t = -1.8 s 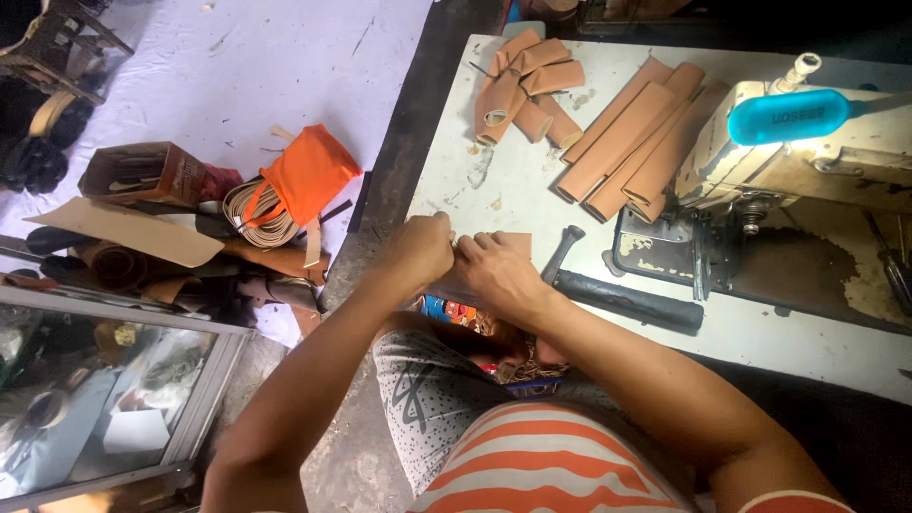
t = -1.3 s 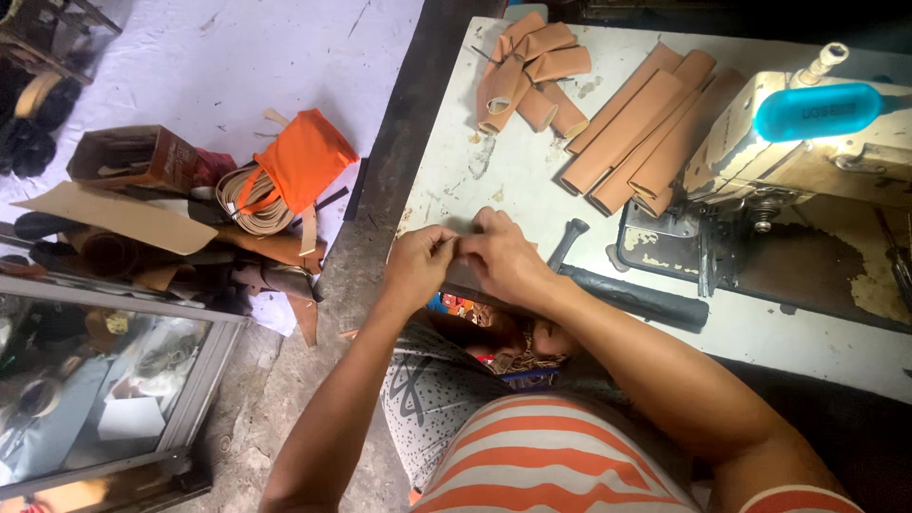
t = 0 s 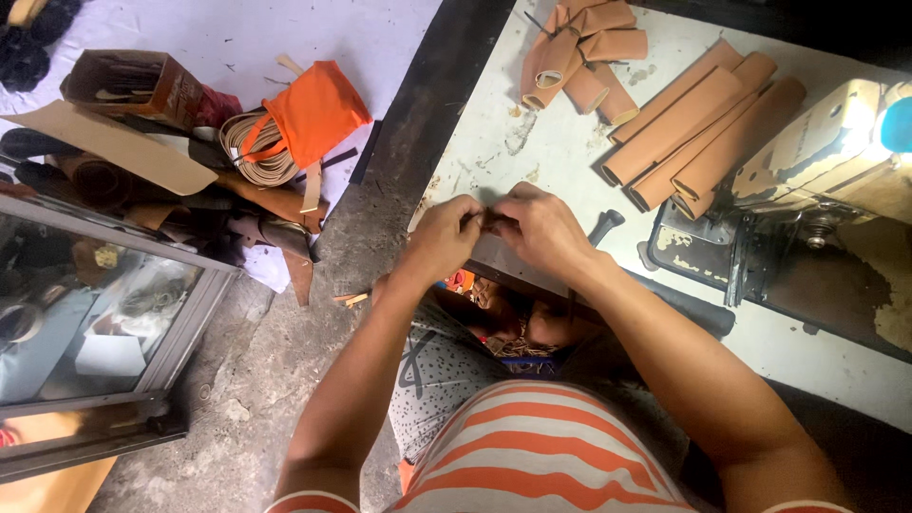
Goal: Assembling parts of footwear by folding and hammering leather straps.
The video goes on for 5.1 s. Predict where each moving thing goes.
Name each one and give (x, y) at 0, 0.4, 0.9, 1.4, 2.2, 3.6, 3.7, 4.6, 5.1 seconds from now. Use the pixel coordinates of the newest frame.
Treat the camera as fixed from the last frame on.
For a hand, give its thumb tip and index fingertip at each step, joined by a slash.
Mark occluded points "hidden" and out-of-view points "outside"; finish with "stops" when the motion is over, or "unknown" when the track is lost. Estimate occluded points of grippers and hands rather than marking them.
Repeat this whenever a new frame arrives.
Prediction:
short folded tan leather strap: (487, 222) (486, 219) (487, 221) (488, 220) (489, 229) (590, 89) (602, 75) (584, 86) (584, 86)
long tan leather strap: (671, 125) (671, 125) (671, 125) (671, 125) (671, 125) (671, 125) (671, 125) (561, 187) (514, 194)
black-handled hammer: (641, 289) (641, 289) (641, 289) (641, 289) (641, 289) (641, 289) (647, 284) (710, 289) (697, 294)
left hand: (483, 224)/(486, 222) (475, 222)/(476, 217) (477, 226)/(481, 216) (474, 224)/(480, 219) (468, 233)/(471, 234) (606, 74)/(560, 44) (611, 79)/(567, 39) (497, 193)/(506, 187) (472, 243)/(481, 246)
right hand: (501, 226)/(499, 214) (498, 227)/(508, 229) (502, 229)/(505, 226) (508, 223)/(503, 220) (519, 211)/(518, 214) (662, 252)/(681, 223) (661, 251)/(675, 227) (599, 277)/(611, 247) (494, 231)/(494, 199)

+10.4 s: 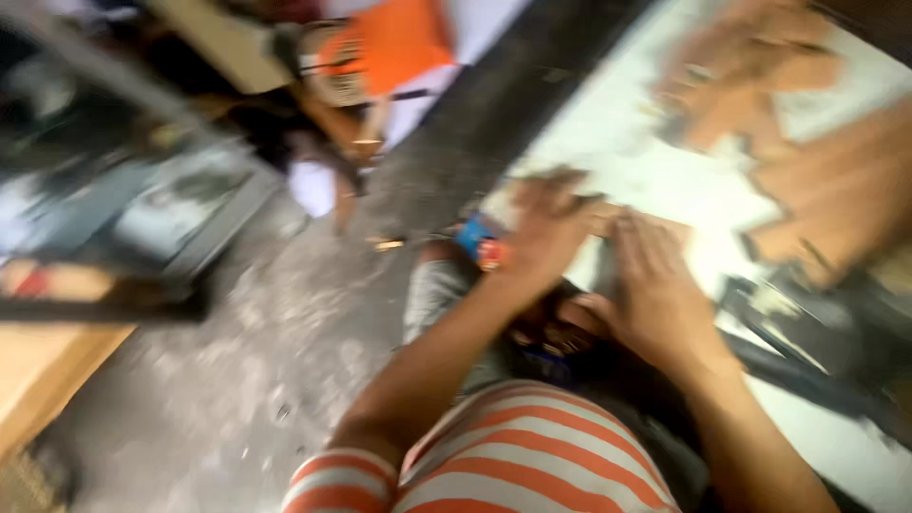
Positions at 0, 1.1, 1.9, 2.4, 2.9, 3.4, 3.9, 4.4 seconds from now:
long tan leather strap: (606, 218) (609, 216) (606, 220) (610, 225) (614, 228) (612, 230) (619, 234) (611, 235)
left hand: (607, 233)/(619, 211) (612, 217)/(609, 211) (610, 214)/(605, 212) (625, 222)/(612, 227) (626, 236)/(616, 236) (584, 226)/(590, 223) (619, 238)/(605, 235) (593, 240)/(581, 236)
right hand: (580, 304)/(613, 226) (588, 290)/(633, 220) (587, 293)/(635, 223) (586, 289)/(636, 225) (588, 291)/(637, 224) (592, 291)/(636, 216) (591, 290)/(628, 219) (595, 296)/(619, 229)

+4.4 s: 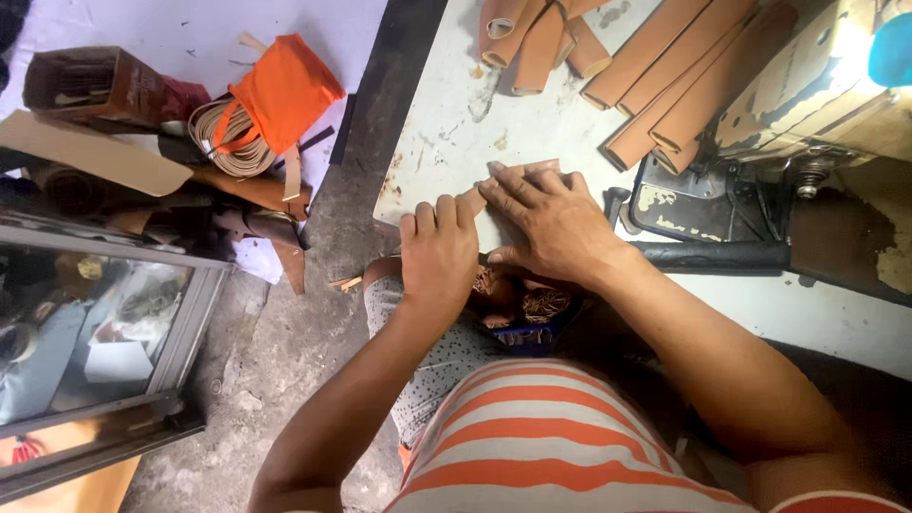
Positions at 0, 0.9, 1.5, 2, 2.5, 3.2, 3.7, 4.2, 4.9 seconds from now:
long tan leather strap: (477, 198) (484, 193) (481, 200) (472, 206) (484, 244) (466, 244) (465, 240) (479, 214) (488, 198)
left hand: (462, 209)/(454, 210) (481, 206)/(472, 207) (499, 259)/(467, 221) (471, 251)/(464, 227) (445, 240)/(464, 207) (468, 247)/(463, 240) (470, 250)/(475, 247) (473, 229)/(473, 227) (482, 203)/(487, 197)
right hand: (484, 258)/(485, 190) (486, 267)/(487, 181) (490, 265)/(481, 203) (485, 191)/(480, 177) (485, 239)/(479, 252) (493, 245)/(485, 171) (489, 238)/(490, 241) (491, 217)/(491, 227) (508, 207)/(498, 202)

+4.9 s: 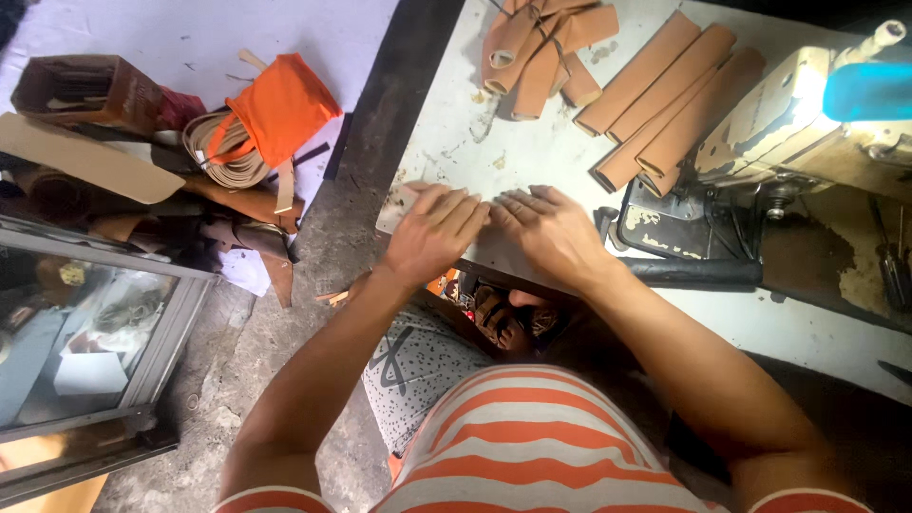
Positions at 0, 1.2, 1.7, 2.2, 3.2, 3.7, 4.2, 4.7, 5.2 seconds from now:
long tan leather strap: (487, 209) (479, 240) (464, 262) (462, 289) (475, 259) (476, 256) (472, 253) (469, 251) (474, 225)
left hand: (482, 214)/(486, 208) (486, 275)/(482, 234) (470, 269)/(465, 282) (451, 300)/(455, 295) (465, 259)/(473, 257) (467, 251)/(461, 268) (462, 263)/(466, 256) (458, 251)/(460, 246) (463, 235)/(466, 233)
right hand: (506, 218)/(497, 213) (488, 336)/(489, 239) (477, 336)/(465, 263) (486, 270)/(489, 202) (507, 258)/(494, 268) (499, 254)/(489, 261) (500, 246)/(502, 264) (502, 251)/(501, 262) (500, 207)/(508, 228)

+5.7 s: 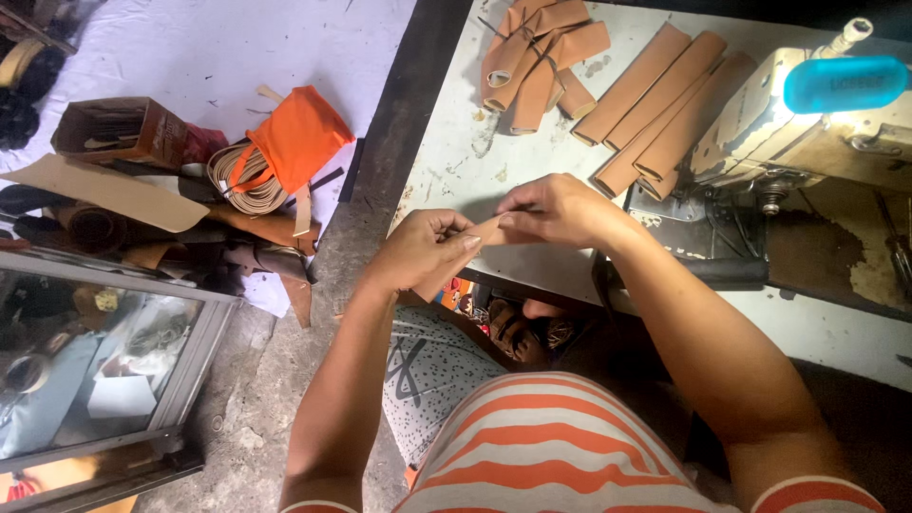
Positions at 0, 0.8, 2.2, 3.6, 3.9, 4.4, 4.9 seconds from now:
long tan leather strap: (479, 235) (480, 232) (517, 209) (489, 227) (483, 224) stops
left hand: (478, 241)/(480, 238) (482, 243)/(488, 228) (485, 236)/(454, 227) (481, 234)/(475, 222) (479, 229)/(466, 218) (476, 233)/(467, 228) (465, 222)/(461, 223)
right hand: (506, 222)/(501, 215) (504, 229)/(503, 226) (527, 220)/(530, 212) (512, 239)/(523, 212) (489, 291)/(496, 216) (488, 309)/(494, 218) (494, 314)/(493, 220)

